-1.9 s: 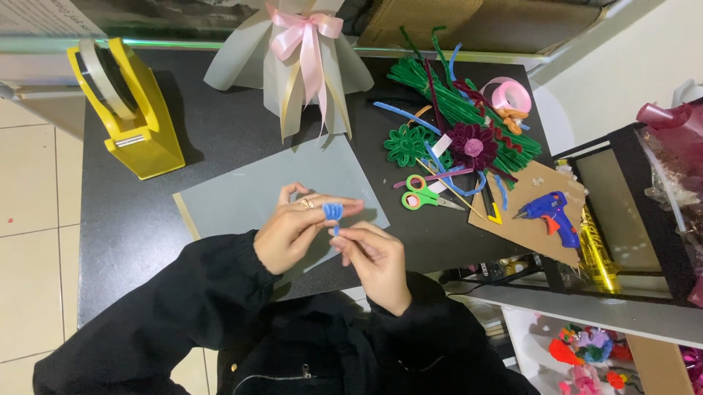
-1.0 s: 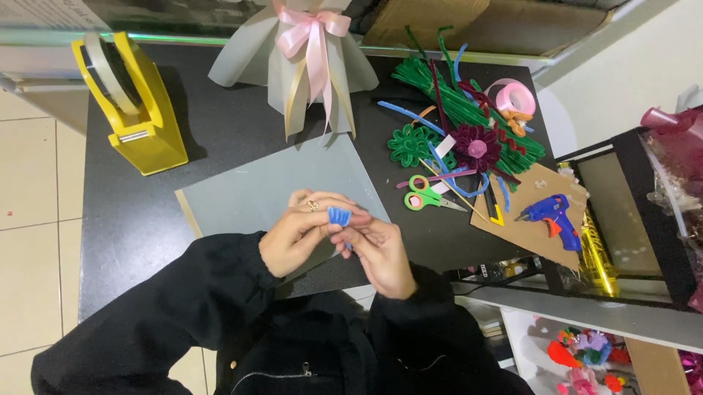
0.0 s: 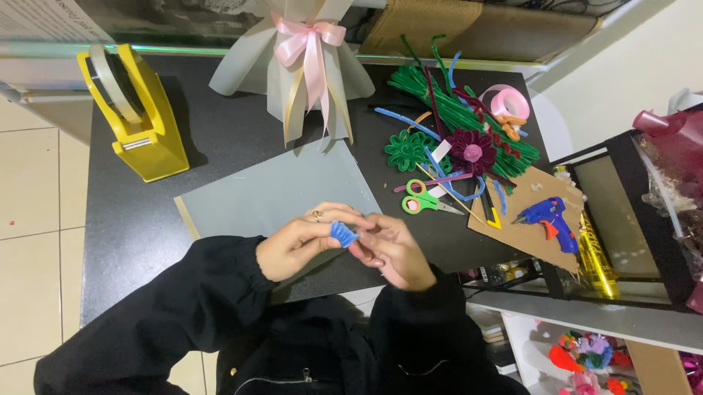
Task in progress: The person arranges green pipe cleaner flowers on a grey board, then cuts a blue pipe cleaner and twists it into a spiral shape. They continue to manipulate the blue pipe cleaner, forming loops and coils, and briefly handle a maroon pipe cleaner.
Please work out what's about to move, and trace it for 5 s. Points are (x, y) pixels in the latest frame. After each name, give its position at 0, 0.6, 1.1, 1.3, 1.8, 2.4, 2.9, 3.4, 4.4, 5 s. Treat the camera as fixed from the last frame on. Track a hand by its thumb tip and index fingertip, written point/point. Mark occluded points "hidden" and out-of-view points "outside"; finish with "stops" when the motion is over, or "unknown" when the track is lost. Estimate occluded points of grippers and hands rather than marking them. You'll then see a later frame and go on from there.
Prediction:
coiled blue pipe cleaner: (343, 234) (342, 225) (336, 223) (332, 216) (336, 220) (342, 228) (344, 241) (345, 244) (345, 228) (356, 246)
left hand: (344, 238)/(364, 248) (338, 229)/(343, 233) (326, 225)/(329, 240) (329, 222)/(333, 236) (337, 227)/(345, 237) (334, 231)/(340, 245) (341, 237)/(335, 248) (343, 240)/(332, 250) (331, 232)/(348, 241) (334, 245)/(364, 243)
right hand: (357, 234)/(362, 236) (351, 233)/(347, 239) (353, 234)/(354, 238) (390, 210)/(387, 229) (341, 234)/(341, 217) (351, 230)/(348, 225) (353, 244)/(358, 232) (354, 247)/(358, 237) (347, 244)/(354, 209) (332, 248)/(332, 234)

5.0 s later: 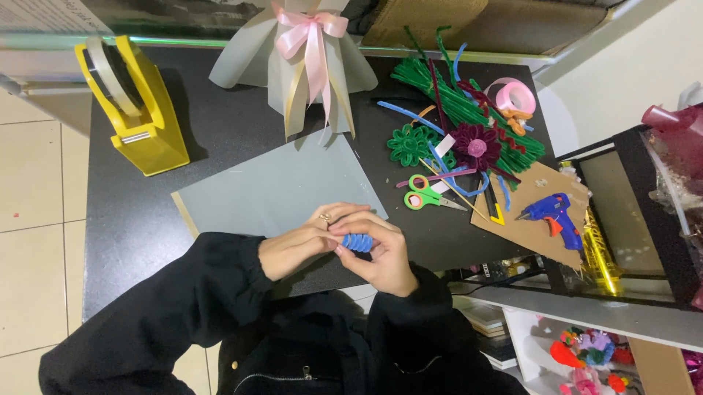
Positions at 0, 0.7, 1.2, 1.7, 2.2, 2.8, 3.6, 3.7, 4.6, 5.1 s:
coiled blue pipe cleaner: (357, 242) (373, 223) (357, 212) (352, 216) (353, 214) (354, 214) (354, 222) stops
left hand: (334, 241)/(365, 240) (350, 244)/(357, 224) (343, 217)/(342, 211) (342, 226)/(352, 208) (342, 222)/(346, 204) (336, 213)/(338, 197) (346, 233)/(352, 213) (348, 233)/(352, 211) (339, 223)/(351, 213) (350, 231)/(353, 213)
right hand: (333, 244)/(333, 231) (354, 218)/(345, 195) (363, 229)/(366, 212) (366, 218)/(367, 205) (372, 221)/(374, 211) (373, 220)/(371, 209) (372, 227)/(369, 213) (366, 222)/(365, 209) (350, 221)/(351, 209) (356, 228)/(353, 218)

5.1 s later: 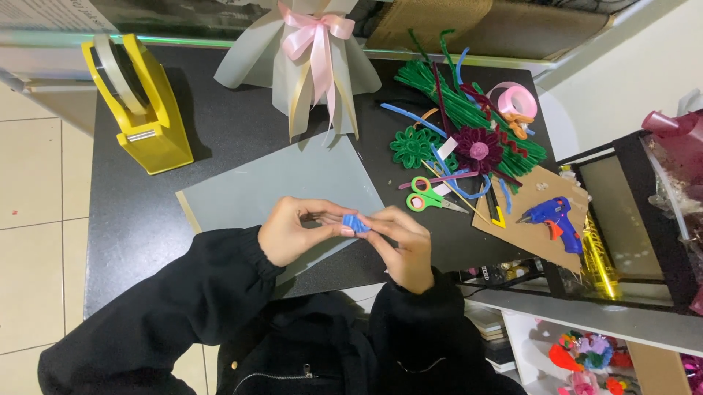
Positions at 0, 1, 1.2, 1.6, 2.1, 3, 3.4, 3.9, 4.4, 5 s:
coiled blue pipe cleaner: (355, 223) (349, 221) (353, 222) (353, 224) (351, 231) (347, 217) (348, 214) (355, 206) (362, 207) (361, 209)
left hand: (354, 232)/(357, 214) (353, 227)/(357, 211) (352, 231)/(355, 211) (350, 235)/(354, 215) (351, 237)/(360, 223) (352, 224)/(354, 207) (351, 224)/(356, 200) (349, 219)/(350, 196) (353, 231)/(354, 188) (340, 217)/(345, 203)
right hand: (360, 229)/(357, 219) (354, 225)/(354, 219) (353, 228)/(357, 218) (355, 228)/(361, 220) (361, 221)/(363, 221) (354, 225)/(353, 215) (355, 221)/(355, 208) (366, 216)/(374, 206) (374, 214)/(381, 201) (381, 216)/(388, 204)

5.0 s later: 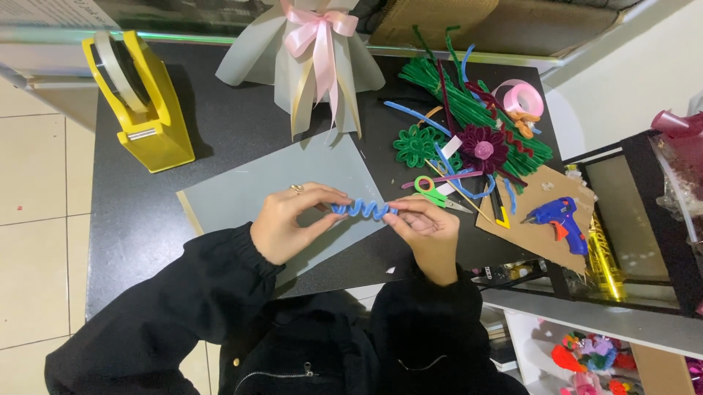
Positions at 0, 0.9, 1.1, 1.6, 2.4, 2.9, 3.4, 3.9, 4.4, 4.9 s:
coiled blue pipe cleaner: (364, 210) (353, 212) (347, 218) (350, 216) (351, 216) (356, 225) (351, 227) (353, 227) (348, 217) (349, 227)
left hand: (343, 217)/(348, 203) (346, 209)/(352, 194) (340, 199)/(351, 206) (346, 224)/(349, 203) (351, 224)/(352, 201) (350, 231)/(357, 219) (350, 234)/(361, 210) (348, 235)/(361, 211) (351, 230)/(356, 211) (354, 237)/(360, 221)
right hand: (384, 216)/(392, 204) (364, 223)/(364, 221) (366, 224)/(361, 230) (357, 226)/(361, 219) (354, 225)/(355, 217) (360, 224)/(361, 215) (357, 220)/(360, 222) (354, 222)/(362, 220) (353, 226)/(352, 221) (352, 235)/(352, 235)

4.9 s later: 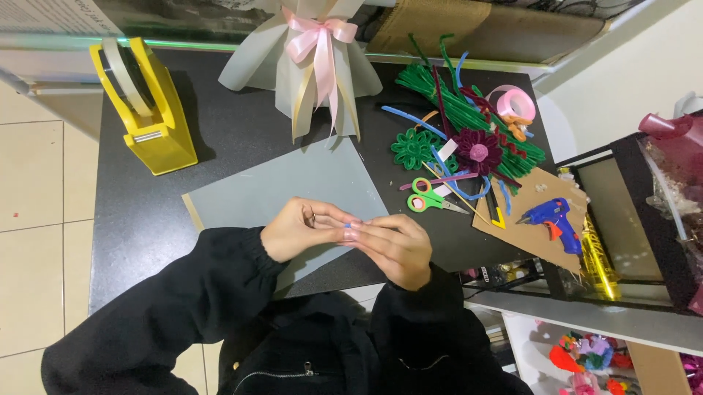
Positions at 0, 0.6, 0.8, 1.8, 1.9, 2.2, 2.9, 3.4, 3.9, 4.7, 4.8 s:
left hand: (353, 236)/(359, 221) (351, 228)/(356, 208) (354, 224)/(357, 210) (350, 223)/(356, 206) (349, 225)/(354, 206) (354, 238)/(364, 217) (355, 241)/(364, 232) (354, 232)/(357, 216) (354, 230)/(358, 203) (355, 237)/(360, 201) (353, 238)/(362, 208)
right hand: (351, 234)/(351, 234) (355, 230)/(359, 223) (357, 226)/(360, 219) (358, 223)/(350, 222) (356, 224)/(351, 226) (364, 231)/(372, 219) (366, 232)/(378, 225) (355, 235)/(356, 222) stops

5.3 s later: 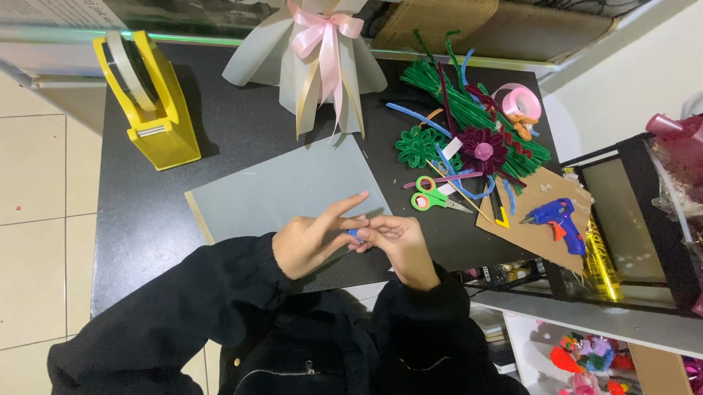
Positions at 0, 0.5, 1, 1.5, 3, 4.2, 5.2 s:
coiled blue pipe cleaner: (355, 235) (364, 216) (367, 211) (375, 209) (341, 185) (373, 154) (345, 171)
left hand: (355, 239)/(366, 194) (361, 232)/(365, 207) (351, 218)/(355, 195) (344, 209)/(348, 195) (354, 216)/(357, 197) (322, 182)/(340, 158) (303, 155)/(312, 157)
right hand: (357, 230)/(355, 231) (367, 227)/(375, 208) (379, 222)/(386, 211) (405, 220)/(412, 213) (360, 222)/(352, 224) (382, 155)/(376, 153) (380, 152)/(374, 144)

